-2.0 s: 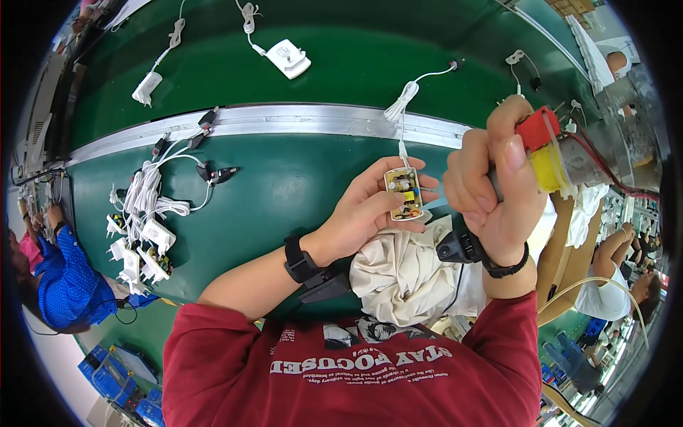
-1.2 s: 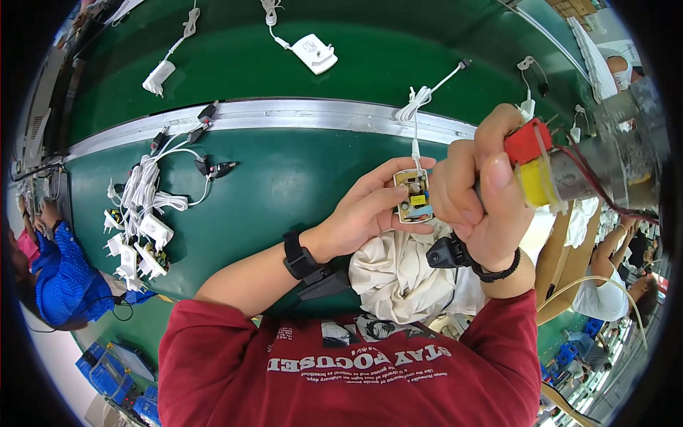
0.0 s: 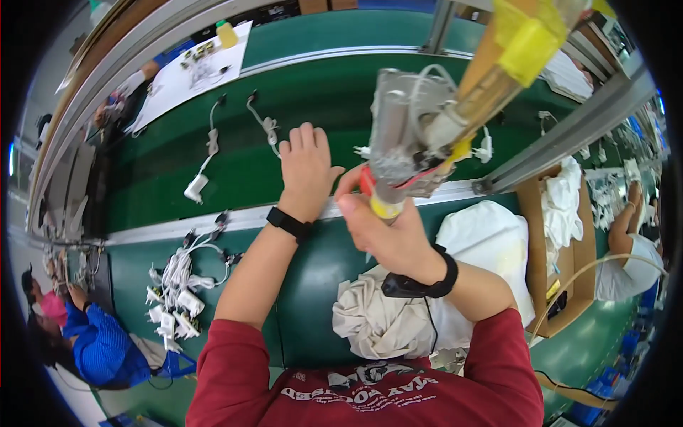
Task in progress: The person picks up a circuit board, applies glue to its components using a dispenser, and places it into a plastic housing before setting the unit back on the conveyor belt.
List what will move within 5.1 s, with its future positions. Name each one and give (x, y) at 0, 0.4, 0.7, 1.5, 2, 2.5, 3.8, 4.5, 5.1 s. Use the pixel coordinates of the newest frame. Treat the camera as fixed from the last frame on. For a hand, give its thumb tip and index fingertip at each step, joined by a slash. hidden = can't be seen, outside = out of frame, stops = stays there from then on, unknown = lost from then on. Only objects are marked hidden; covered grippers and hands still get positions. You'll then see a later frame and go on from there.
glue dispenser with red switch: (388, 195) (381, 197) (360, 189) (328, 203) (320, 221) (314, 225) (319, 254) (344, 219) (328, 212)
white power adapter with cable: (303, 190) (317, 204) (353, 251) (345, 264) (334, 256) (331, 257) (318, 179) (297, 195) (297, 195)
white power adapter with cable: (196, 188) (196, 188) (196, 188) (196, 188) (196, 188) (196, 188) (196, 188) (277, 256) (297, 270)
left hand: (346, 157)/(333, 138) (301, 204)/(300, 195) (336, 252)/(342, 233) (332, 266)/(340, 241) (321, 255)/(330, 233) (320, 255)/(331, 236) (318, 191)/(308, 176) (289, 237)/(304, 235) (329, 275)/(338, 250)
right hand: (345, 198)/(343, 195) (335, 198)/(334, 198) (331, 181)/(326, 184) (314, 194)/(314, 198) (308, 211)/(311, 216) (305, 217)/(305, 217) (286, 252)/(290, 246) (308, 218)/(311, 218) (307, 204)/(307, 206)

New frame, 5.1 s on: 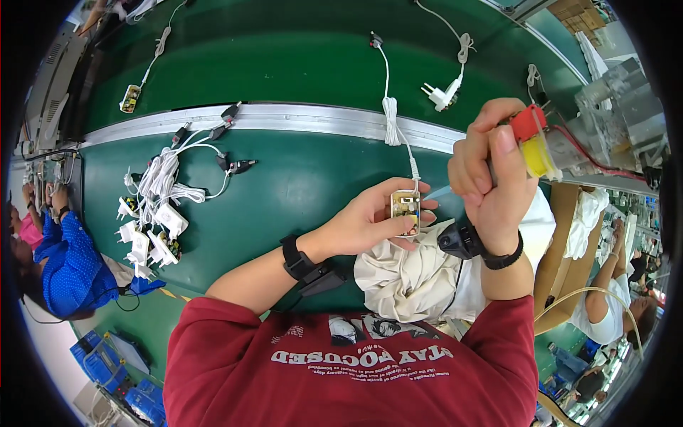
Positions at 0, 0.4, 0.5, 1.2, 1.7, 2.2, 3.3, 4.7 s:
glue dispenser with red switch: (539, 155) (526, 150) (525, 150) (528, 163) (528, 169) hidden (529, 171) (525, 178)
right hand: (507, 125)/(483, 124) (496, 120)/(479, 129) (495, 120)/(478, 129) (499, 139)/(475, 135) (497, 145)/(471, 141) unknown

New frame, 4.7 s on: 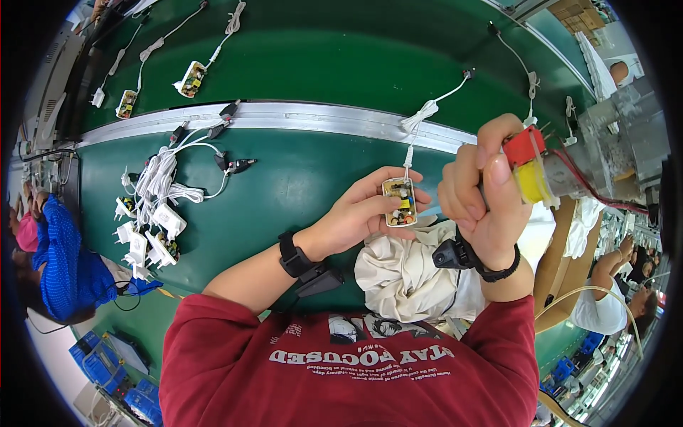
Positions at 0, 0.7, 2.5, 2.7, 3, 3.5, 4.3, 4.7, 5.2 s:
glue dispenser with red switch: (534, 179) (519, 195) (578, 261) (568, 218) (530, 200) (504, 178) (477, 204) (480, 200) (465, 213)
white power adapter with cable: (399, 202) (404, 205) (413, 109) stops
white power adapter with cable: (192, 79) (192, 79) (264, 85) (385, 213) (396, 241) (390, 228) (375, 211) (377, 210) (383, 213)
left hand: (399, 199)/(418, 176) (399, 196)/(422, 177) (269, 99)/(257, 85) (383, 198)/(388, 169) (405, 241)/(415, 211) (398, 233)/(410, 201) (380, 209)/(394, 184) (381, 208)/(395, 184) (378, 203)/(400, 186)
right hand: (497, 158)/(485, 154) (493, 178)/(466, 163) (542, 244)/(518, 218) (534, 186)/(509, 175) (495, 166)/(472, 160) (475, 142)/(457, 150) (463, 178)/(444, 183) (472, 179)/(438, 169) (451, 196)/(431, 192)

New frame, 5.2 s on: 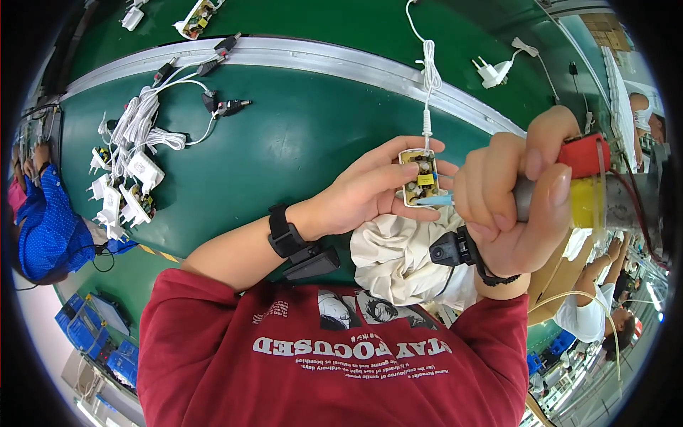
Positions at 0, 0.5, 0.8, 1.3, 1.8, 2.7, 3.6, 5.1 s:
glue dispenser with red switch: (586, 201) (601, 201) (637, 213) (656, 274) hidden (647, 176) (629, 196) (613, 203)
white power adapter with cable: (419, 177) (424, 180) (455, 182) (565, 29) (527, 54) stops
white power adapter with cable: (198, 18) (198, 18) (198, 18) (198, 18) (334, 96) (461, 211) (428, 176) (423, 179)
left hand: (416, 162)/(440, 146) (422, 165)/(445, 149) (455, 171)/(470, 150) (553, 51)/(557, 19) outside (462, 211)/(476, 177) (434, 178)/(447, 150) (423, 171)/(446, 147)
right hand: (577, 173)/(534, 158) (590, 171)/(542, 134) (632, 184)/(591, 136) unknown

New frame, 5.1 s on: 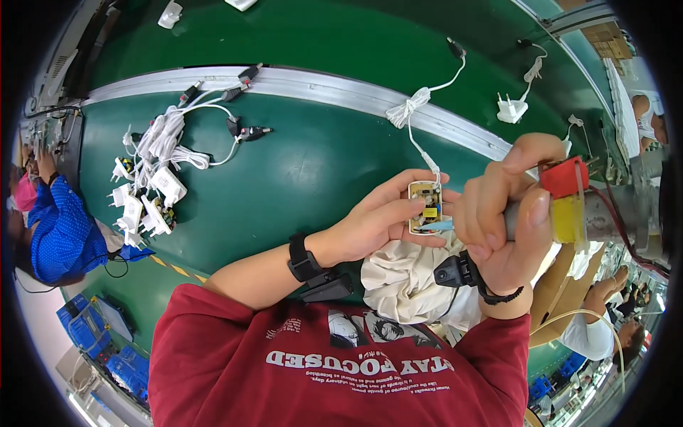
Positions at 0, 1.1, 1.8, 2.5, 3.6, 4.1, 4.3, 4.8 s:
glue dispenser with red switch: (567, 217) (629, 237) (638, 222) (587, 154) (559, 164) (547, 168) (534, 178) (563, 184)
white power adapter with cable: (425, 207) (530, 122) stops
white power adapter with cable: (241, 3) (241, 3) (380, 45) (434, 203) (416, 187) (423, 189) (421, 194) (425, 197)
left hand: (423, 200)/(445, 178) outside (383, 45)/(376, 23) (445, 211)/(457, 179) (422, 183)/(436, 161) (420, 179)/(437, 162) (417, 181)/(437, 167) (422, 184)/(442, 168)
right hand: (552, 194)/(516, 165) (620, 211)/(590, 189) (627, 178)/(598, 168) (571, 119)/(544, 121) (543, 143)/(520, 144) (538, 156)/(509, 145) (527, 165)/(498, 156) (560, 169)/(518, 139)

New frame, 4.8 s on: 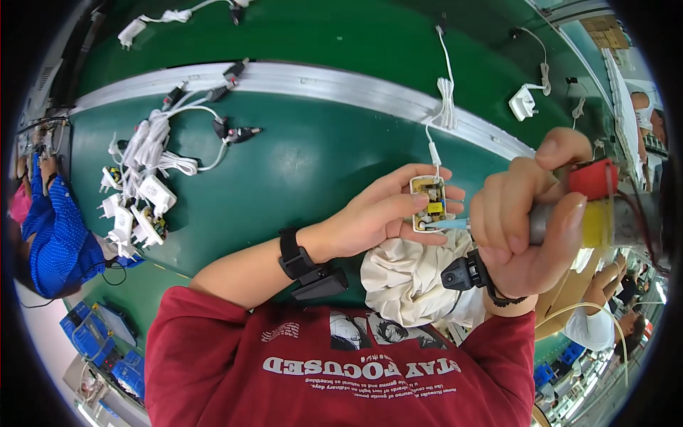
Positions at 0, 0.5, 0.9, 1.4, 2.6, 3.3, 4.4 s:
glue dispenser with red switch: (596, 222) (631, 317) (644, 299) hidden (603, 154) (595, 184) (576, 198)
white power adapter with cable: (428, 203) (479, 143) (517, 92) stops
white power adapter with cable: outside outside outside outside (447, 190) (427, 175) (427, 180)
left hand: (426, 193)/(447, 173) (520, 68)/(513, 27) outside outside (451, 212)/(465, 176) (433, 186)/(449, 156) (429, 184)/(449, 162)
right hand: (594, 204)/(548, 161) (631, 302)/(590, 246) (646, 277)/(616, 245) unknown

